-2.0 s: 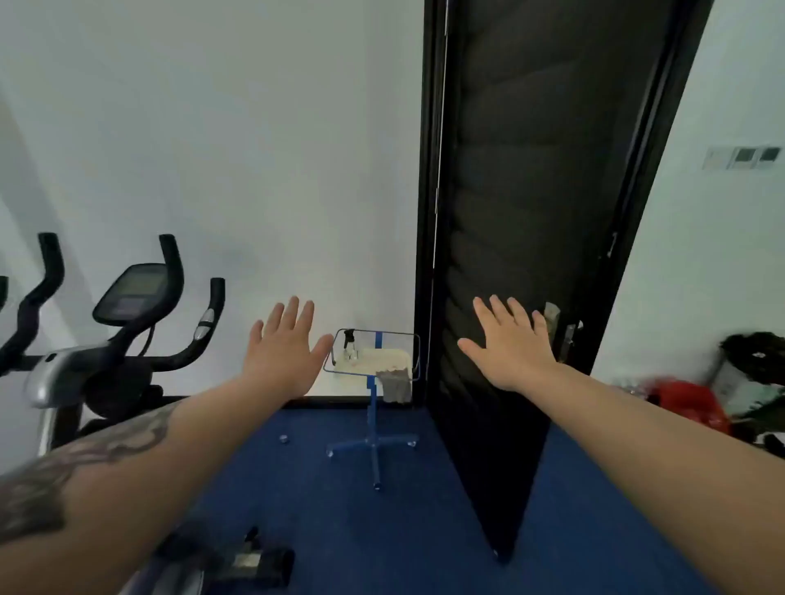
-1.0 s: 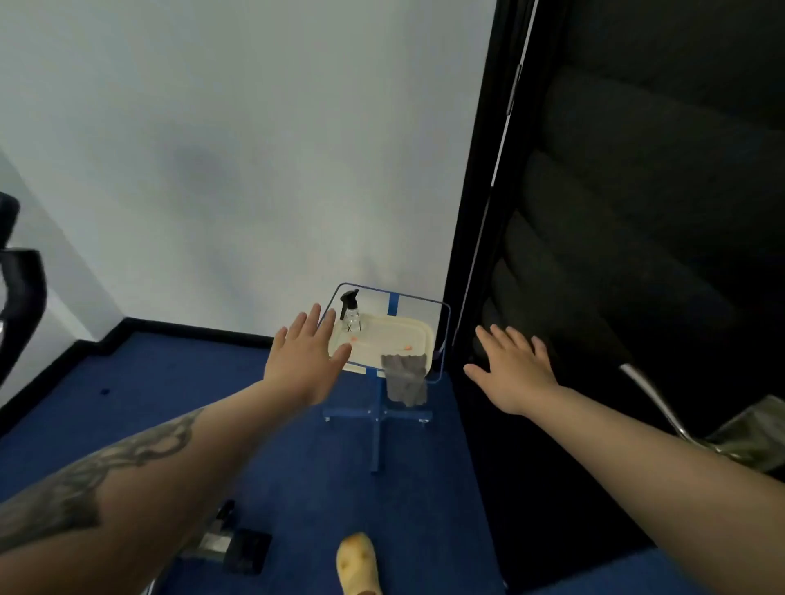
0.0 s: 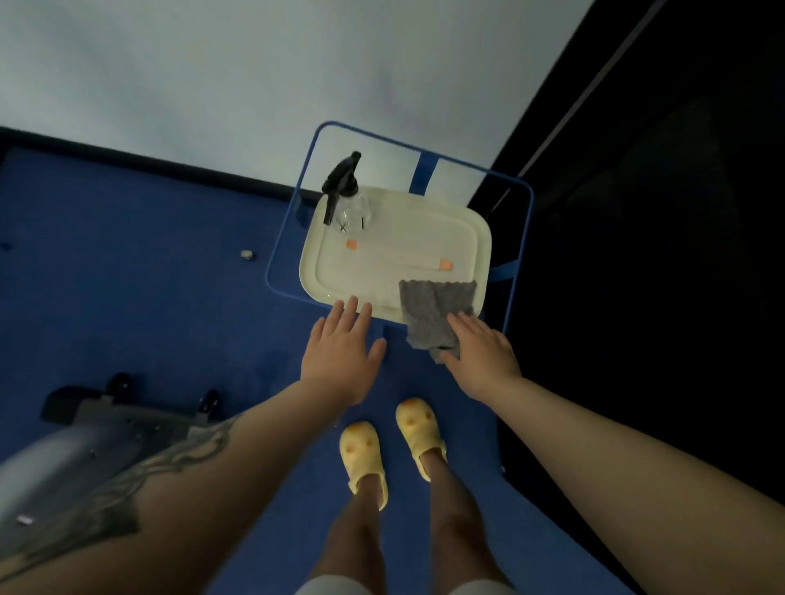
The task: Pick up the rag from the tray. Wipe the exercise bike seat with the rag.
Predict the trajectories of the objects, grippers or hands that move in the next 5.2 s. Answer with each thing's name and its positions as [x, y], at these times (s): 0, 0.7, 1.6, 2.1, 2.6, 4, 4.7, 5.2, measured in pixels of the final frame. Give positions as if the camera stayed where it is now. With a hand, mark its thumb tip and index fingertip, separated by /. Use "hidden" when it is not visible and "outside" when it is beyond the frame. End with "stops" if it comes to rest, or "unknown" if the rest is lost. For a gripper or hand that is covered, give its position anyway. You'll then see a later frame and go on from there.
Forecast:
gray cloth rag: [434, 314] [422, 332] outside hidden hidden hidden hidden hidden
left hand: [382, 333]/[365, 295] [361, 353]/[340, 311] unknown
right hand: [442, 346]/[451, 307] [440, 326]/[446, 325] unknown

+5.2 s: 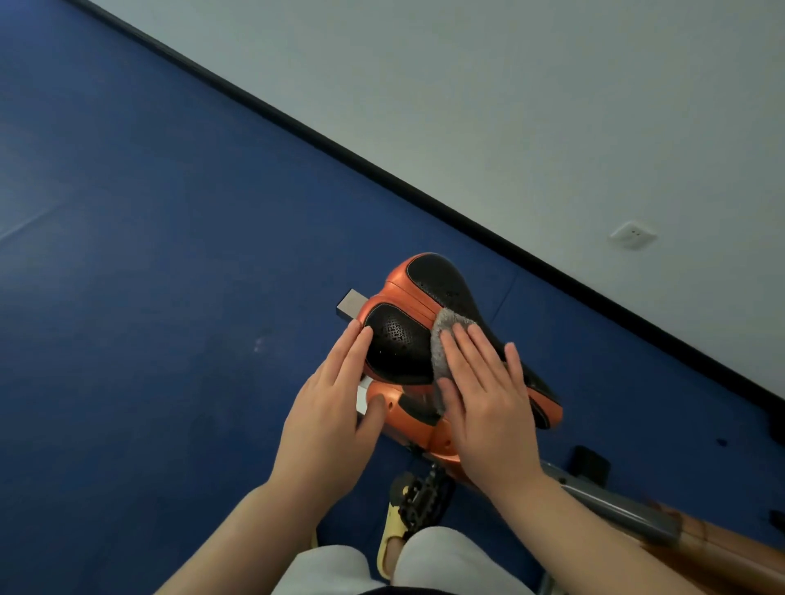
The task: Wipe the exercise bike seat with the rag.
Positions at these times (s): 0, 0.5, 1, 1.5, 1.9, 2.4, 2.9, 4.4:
gray cloth rag: [443, 340] [405, 316] [399, 321] [396, 318] [401, 317] [433, 315] [505, 349] [459, 289]
left hand: [387, 387]/[372, 319] [388, 388]/[372, 322] [371, 386]/[363, 322] [366, 364]/[370, 306] [348, 363]/[375, 305] [404, 358]/[406, 301] [461, 368]/[446, 302] [415, 297]/[402, 254]
right hand: [444, 373]/[446, 331] [406, 349]/[411, 305] [408, 362]/[402, 317] [399, 361]/[396, 315] [402, 357]/[404, 311] [405, 363]/[424, 315] [486, 392]/[509, 345] [448, 291]/[468, 256]

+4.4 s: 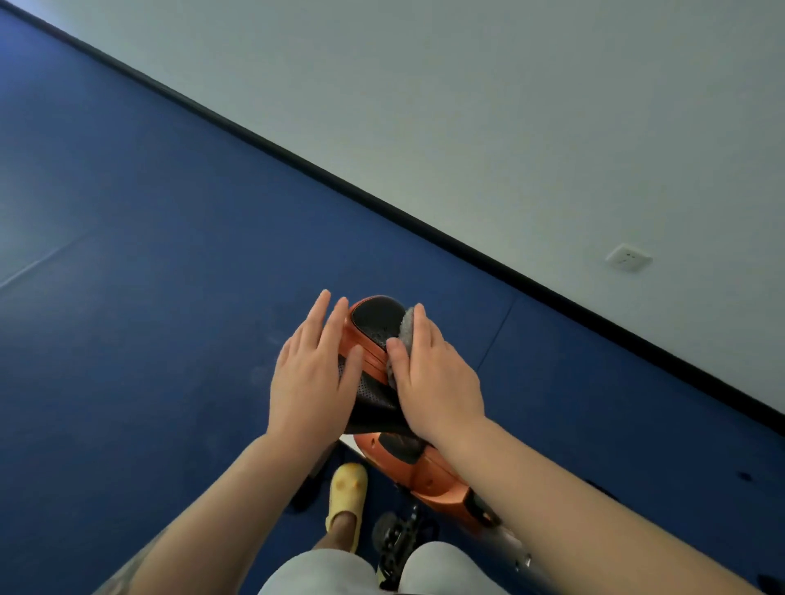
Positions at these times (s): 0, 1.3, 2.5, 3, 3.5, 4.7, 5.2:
gray cloth rag: [405, 334] [365, 317] [361, 313] [401, 324] [429, 380] [437, 404] [437, 411]
left hand: [357, 345]/[345, 301] [332, 349]/[333, 321] [334, 353]/[342, 334] [369, 342]/[382, 311] [363, 343]/[377, 316] [382, 372]/[391, 334] [374, 375]/[385, 335]
right hand: [390, 338]/[417, 299] [368, 345]/[362, 296] [358, 308]/[353, 288] [394, 323]/[406, 294] [422, 379]/[426, 342] [433, 431]/[445, 374] [429, 440]/[446, 380]

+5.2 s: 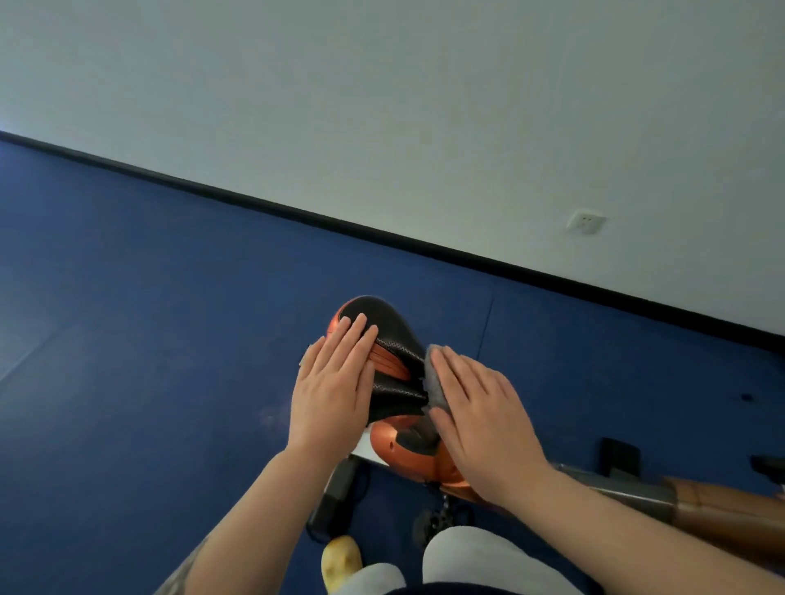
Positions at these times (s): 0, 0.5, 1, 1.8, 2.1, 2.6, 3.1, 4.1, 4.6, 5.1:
gray cloth rag: [433, 380] [407, 372] [372, 364] [369, 363] [411, 355] [464, 382] [489, 418] [441, 371] [393, 326] [385, 318]
left hand: [369, 361]/[372, 326] [337, 380]/[340, 333] [318, 390]/[304, 344] [311, 373]/[326, 335] [372, 355]/[403, 327] [402, 359]/[429, 338] [403, 355]/[430, 340] [390, 344]/[404, 328] [365, 338]/[376, 317] [362, 342]/[375, 321]
right hand: [431, 406]/[435, 352] [395, 416]/[403, 362] [340, 402]/[350, 350] [335, 407]/[337, 354] [395, 393]/[413, 346] [450, 395]/[482, 364] [508, 415]/[506, 386] [438, 353]/[425, 344] [392, 304]/[385, 291] [380, 304]/[358, 299]

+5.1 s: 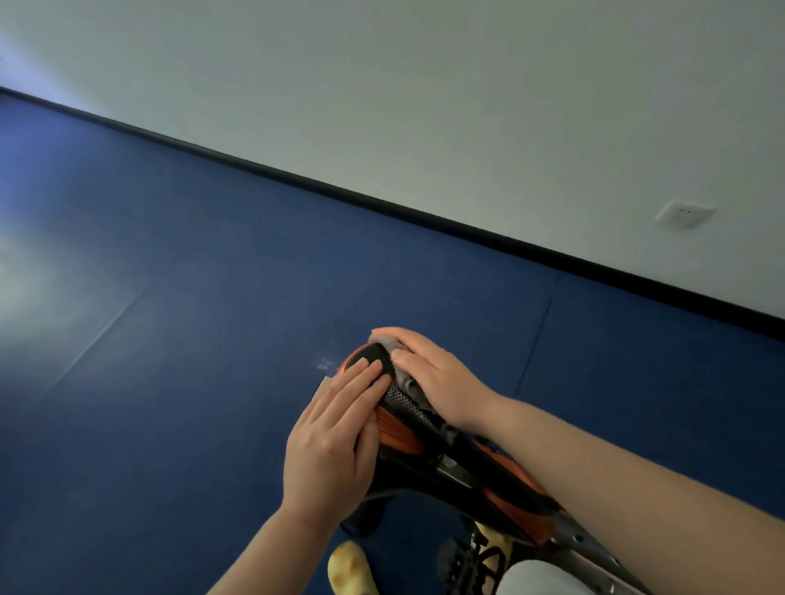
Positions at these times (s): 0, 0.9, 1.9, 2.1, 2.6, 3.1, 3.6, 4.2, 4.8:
gray cloth rag: [402, 368] [498, 505] [484, 491] [459, 481] [375, 486] [329, 488] [320, 482] [311, 475] [321, 405]
left hand: [368, 406]/[387, 378] [381, 446]/[407, 402] [397, 402]/[427, 397] [405, 396]/[442, 395] [408, 393]/[438, 398] [405, 394]/[436, 399] [402, 394]/[441, 405] [401, 433]/[412, 481] [401, 433]/[410, 482]
right hand: [397, 352]/[373, 341] [497, 450]/[481, 469] [544, 516]/[558, 512] [514, 514]/[528, 505] [410, 497]/[424, 464] [369, 490]/[411, 483] [367, 494]/[408, 491] [351, 499]/[368, 470] [322, 435]/[314, 506]

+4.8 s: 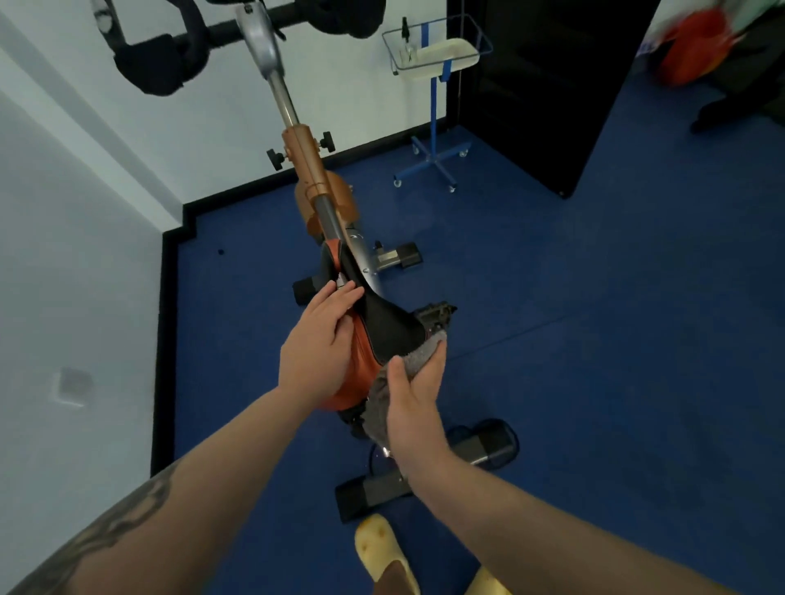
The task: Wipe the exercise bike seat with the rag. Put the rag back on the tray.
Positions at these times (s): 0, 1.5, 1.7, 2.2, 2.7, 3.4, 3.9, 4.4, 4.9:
gray cloth rag: [388, 390] [417, 345] [365, 376] [380, 371] [397, 387] [539, 376] [644, 310] [732, 176] [732, 82]
left hand: [345, 310]/[363, 281] [339, 313]/[368, 290] [336, 314]/[367, 290] [337, 315]/[366, 292] [335, 315]/[364, 292] [434, 379]/[441, 340] [523, 322]/[527, 294] [632, 204]/[619, 190] [666, 121]/[645, 113]
right hand: [395, 352]/[439, 329] [413, 347]/[457, 345] [341, 368]/[403, 374] [353, 361]/[414, 368] [387, 359]/[438, 340] [534, 391]/[509, 323] [638, 323]/[610, 270] [728, 185]/[699, 148] [732, 89]/[704, 63]

